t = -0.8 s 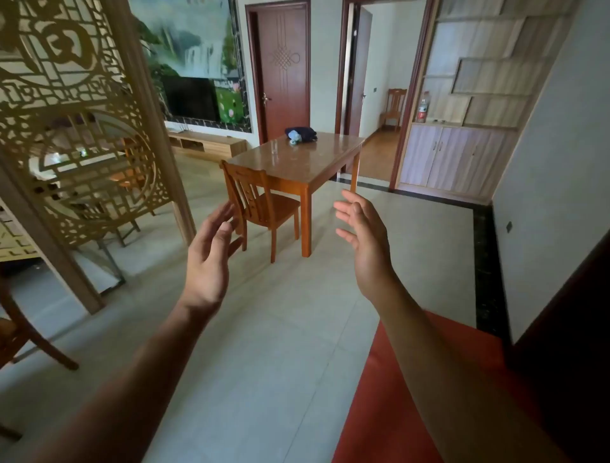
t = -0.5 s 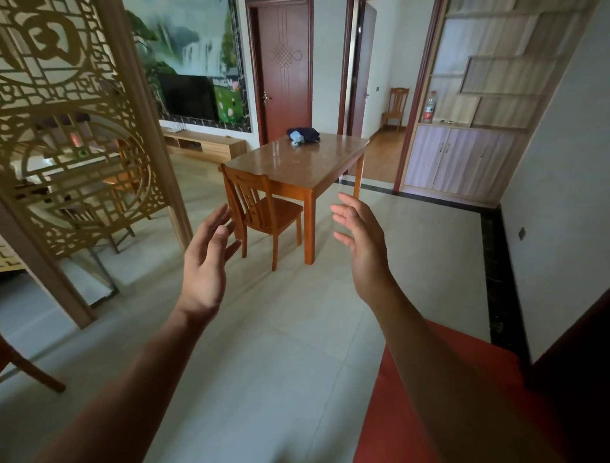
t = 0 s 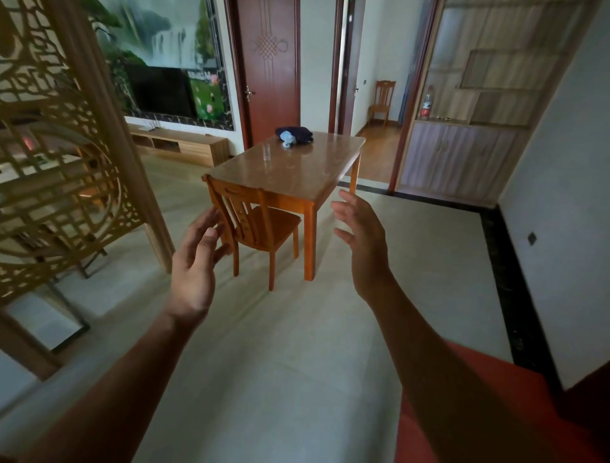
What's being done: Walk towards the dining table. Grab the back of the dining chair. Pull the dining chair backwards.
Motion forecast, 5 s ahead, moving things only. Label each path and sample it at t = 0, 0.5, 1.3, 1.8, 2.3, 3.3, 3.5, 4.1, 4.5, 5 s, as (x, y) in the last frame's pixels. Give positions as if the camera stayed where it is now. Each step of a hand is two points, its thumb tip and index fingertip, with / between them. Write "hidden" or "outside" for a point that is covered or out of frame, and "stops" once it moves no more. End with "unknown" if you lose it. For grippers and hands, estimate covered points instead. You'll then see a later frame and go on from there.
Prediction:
wooden dining chair: (255, 225) (255, 225) (255, 225) (255, 225) (255, 225) (251, 227) (250, 228) (245, 233) (244, 233) (248, 224)
left hand: (212, 224)/(217, 203) (227, 155)/(231, 142) (209, 113)/(211, 109) (217, 115)/(219, 114) (224, 129)/(229, 129) (218, 186)/(215, 182) (214, 187)/(215, 186) (204, 195)/(204, 195) (204, 194)/(205, 196) (220, 172)/(219, 173)
right hand: (345, 200)/(337, 190) (298, 141)/(295, 139) (257, 112)/(257, 113) (254, 121)/(255, 121) (247, 138)/(252, 138) (247, 196)/(246, 197) (246, 197)/(245, 199) (237, 206)/(234, 206) (234, 203)/(233, 204) (245, 178)/(247, 178)

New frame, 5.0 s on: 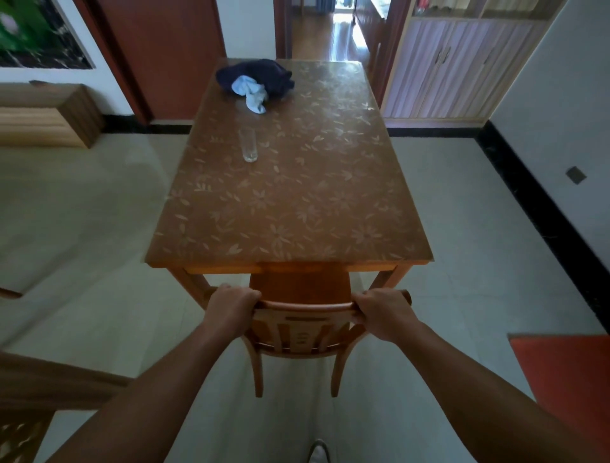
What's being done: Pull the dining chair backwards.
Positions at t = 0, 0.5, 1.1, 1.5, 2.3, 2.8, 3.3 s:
wooden dining chair: (300, 325) (303, 333) (308, 413) outside outside outside outside
left hand: (257, 301)/(258, 307) (250, 290)/(259, 290) (238, 416)/(243, 424) outside outside outside outside
right hand: (351, 311)/(356, 308) (363, 296)/(363, 288) (390, 437)/(392, 419) outside outside outside outside

